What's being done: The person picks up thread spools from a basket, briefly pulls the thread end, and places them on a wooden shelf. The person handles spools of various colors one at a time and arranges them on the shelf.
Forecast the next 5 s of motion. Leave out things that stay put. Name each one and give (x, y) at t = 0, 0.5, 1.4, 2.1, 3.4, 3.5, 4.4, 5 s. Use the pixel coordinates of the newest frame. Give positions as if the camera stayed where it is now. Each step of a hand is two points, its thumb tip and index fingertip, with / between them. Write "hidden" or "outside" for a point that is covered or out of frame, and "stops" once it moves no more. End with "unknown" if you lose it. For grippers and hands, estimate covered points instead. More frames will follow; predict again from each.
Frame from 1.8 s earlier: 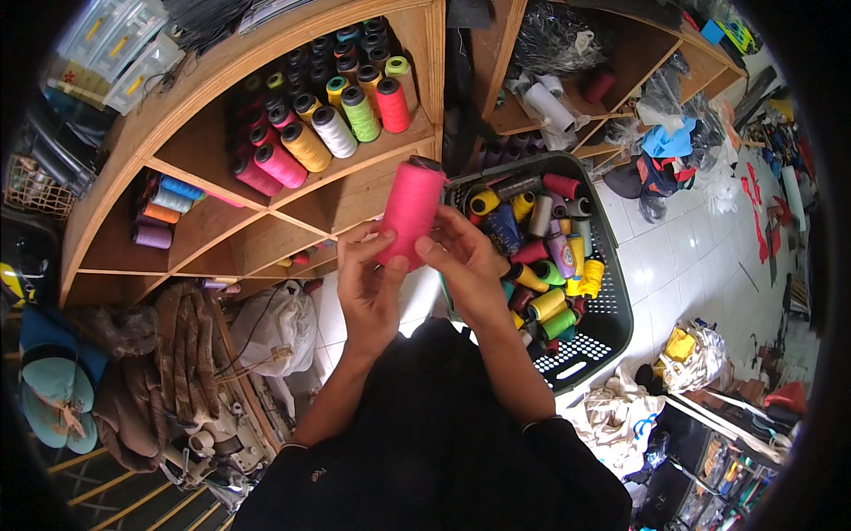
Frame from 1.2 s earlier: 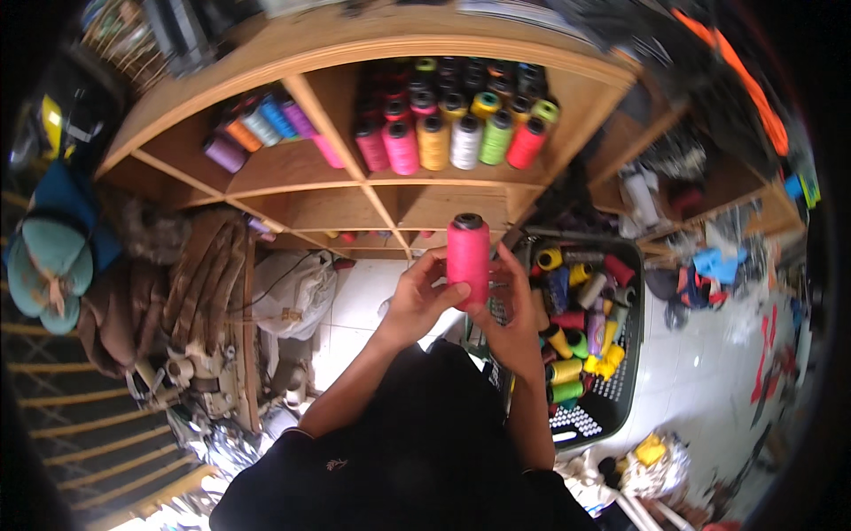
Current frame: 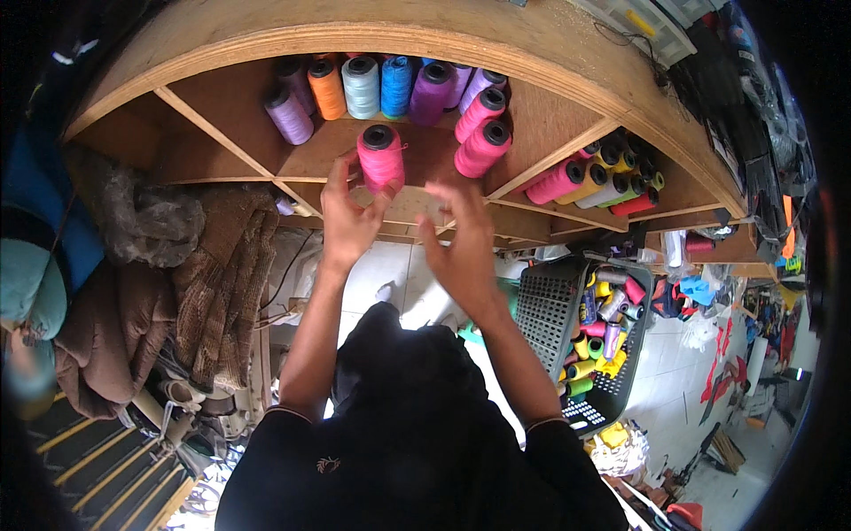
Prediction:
pink thread spool: (380, 158) (407, 140) (449, 120) (413, 133) (463, 175) (468, 172) (430, 155) (458, 154)
pink thread spool: (483, 149) (483, 149) (483, 149) (483, 149) (483, 149) (483, 149) (474, 143) (476, 124)
pink thread spool: (480, 115) (480, 115) (480, 115) (478, 113) (459, 108) stops
left hand: (391, 181)/(372, 151) (414, 165)/(400, 132) (438, 141)/(427, 138) (425, 158)/(402, 130) (472, 201)/(459, 159) (477, 197)/(465, 153) (442, 176)/(428, 141) (464, 177)/(454, 141)
right hand: (426, 217)/(434, 185) (442, 219)/(423, 190) (408, 199)/(435, 147) (513, 133)/(496, 108) (503, 124)/(499, 106) (505, 115)/(496, 101) (503, 127)/(498, 89) (507, 159)/(491, 128)

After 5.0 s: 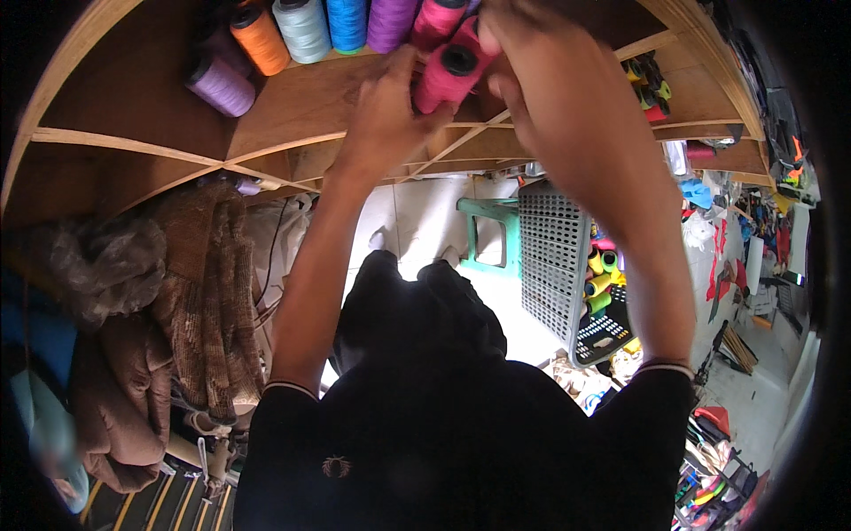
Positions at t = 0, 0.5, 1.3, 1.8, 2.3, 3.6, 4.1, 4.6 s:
pink thread spool: (447, 78) (480, 84) (474, 93) (474, 93) hidden hidden hidden hidden
green thread spool: (598, 301) (598, 301) (598, 301) (598, 301) (598, 301) (591, 305) (635, 307) (633, 316)
teal thread spool: hidden hidden hidden hidden (605, 312) (605, 312) (605, 312) (581, 302)
left hand: (456, 105)/(435, 64) (478, 114)/(456, 74) (454, 184)/(442, 166) (484, 195)/(497, 202) (596, 280)/(588, 276) (350, 292)/(343, 294) (353, 295)/(346, 297) (360, 295)/(353, 297)
right hand: (520, 77)/(495, 39) (455, 171)/(462, 121) (471, 189)/(471, 156) (495, 239)/(510, 190) (571, 287)/(567, 282) (592, 293)/(595, 294) (619, 305)/(626, 305) (581, 307)/(586, 301)

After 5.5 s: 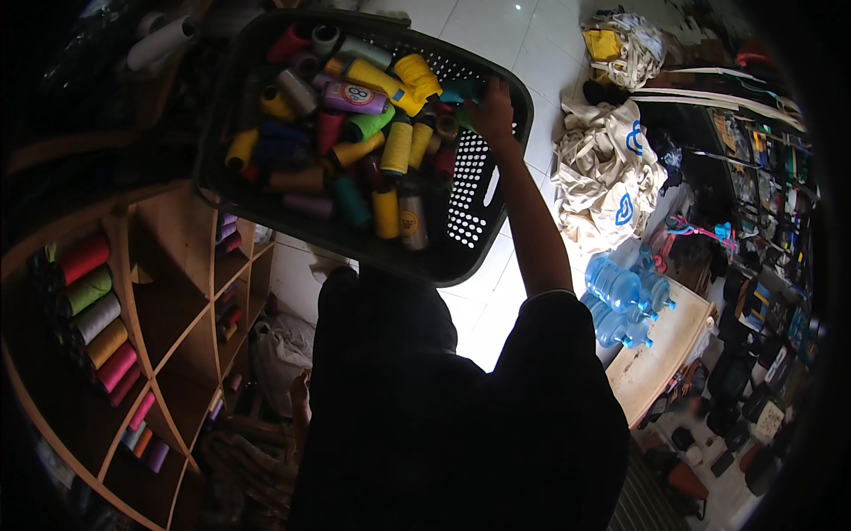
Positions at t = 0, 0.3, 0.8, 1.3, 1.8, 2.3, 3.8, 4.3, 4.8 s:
deep pink thread spool: (444, 159) (445, 161) (433, 161) (441, 157) (448, 147) (447, 151) (154, 363) (144, 414) (142, 429)
left hand: (305, 373)/(309, 372) (306, 373)/(309, 373) (305, 372)/(308, 371) (307, 369)/(310, 368) (293, 354)/(295, 351) (298, 358)/(300, 355) (186, 370)/(164, 334) (155, 436)/(157, 395) (157, 447)/(158, 412)
right hand: (465, 100)/(485, 82) (446, 158)/(448, 151) (425, 160)/(437, 141) (449, 160)/(456, 135) (455, 142)/(461, 123) (443, 177)/(443, 169) (168, 296)/(178, 245) (141, 392)/(131, 375) (171, 454)/(169, 450)

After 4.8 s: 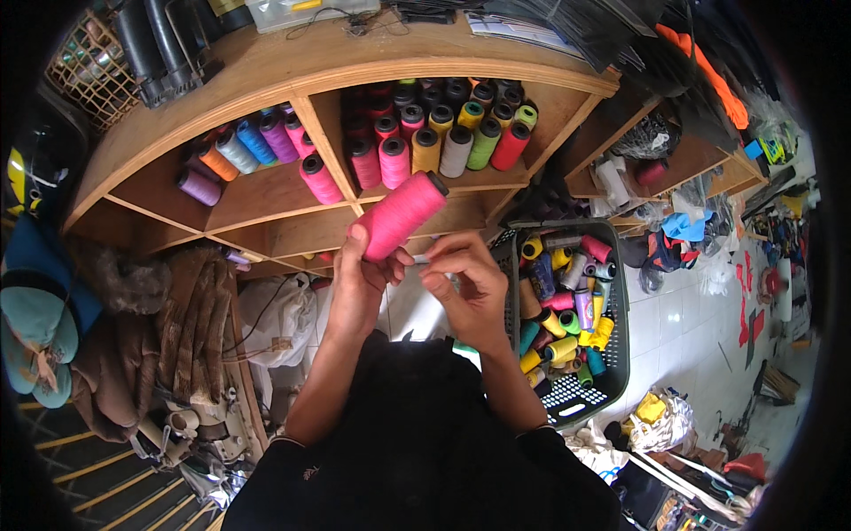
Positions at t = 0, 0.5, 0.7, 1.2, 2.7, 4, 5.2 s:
deep pink thread spool: (400, 216) (386, 203) (388, 199) (402, 210) (396, 201) (404, 204) (422, 211)
left hand: (351, 227)/(392, 231) (396, 240)/(363, 216) (397, 236)/(361, 213) (364, 243)/(378, 216) (398, 242)/(368, 224) (413, 246)/(365, 235) (406, 260)/(393, 223)
right hand: (426, 274)/(428, 271) (438, 273)/(445, 271) (438, 290)/(444, 290) (424, 234)/(420, 240) (408, 224)/(412, 213) (395, 223)/(423, 174) (413, 250)/(432, 203)

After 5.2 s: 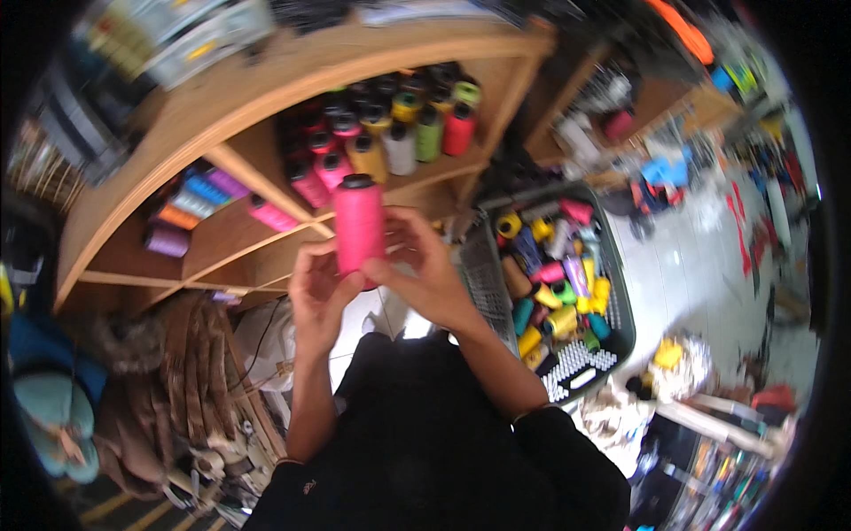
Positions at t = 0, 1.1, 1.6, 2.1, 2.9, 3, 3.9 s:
deep pink thread spool: (359, 230) (562, 339) (557, 340) (564, 349) stops
golden yellow thread spool: (547, 297) (547, 297) (547, 297) (546, 292) (561, 294) (551, 286) (389, 273)
left hand: (362, 278)/(341, 243) (345, 370)/(341, 366) (347, 370)/(345, 369) (357, 374)/(354, 370) (462, 294)/(460, 283) (509, 304)/(506, 274) (399, 295)/(396, 254)
right hand: (364, 268)/(375, 214) (550, 337)/(571, 351) (550, 340)/(568, 350) (526, 285)/(559, 296) (522, 316)/(579, 286) (508, 315)/(574, 276) (397, 281)/(386, 241)

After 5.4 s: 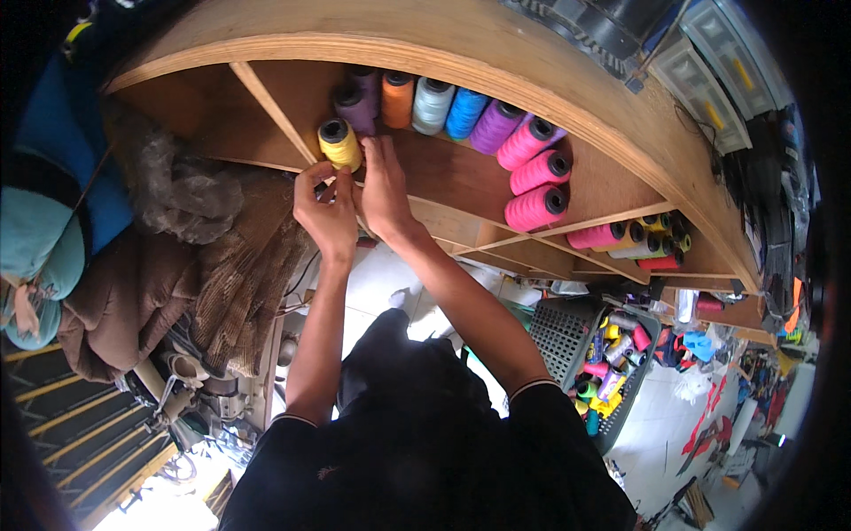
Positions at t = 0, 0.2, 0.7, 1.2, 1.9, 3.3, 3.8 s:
left hand: (344, 170)/(334, 166) (343, 169)/(335, 169) (342, 169)/(338, 168) (351, 190)/(350, 176) (373, 267)/(378, 265) (403, 327)/(401, 323) (396, 333)/(391, 328)
right hand: (354, 172)/(364, 140) (352, 172)/(365, 141) (358, 176)/(359, 171) (365, 192)/(363, 175) (424, 287)/(430, 284) (569, 425)/(570, 437) (554, 383)/(557, 387)

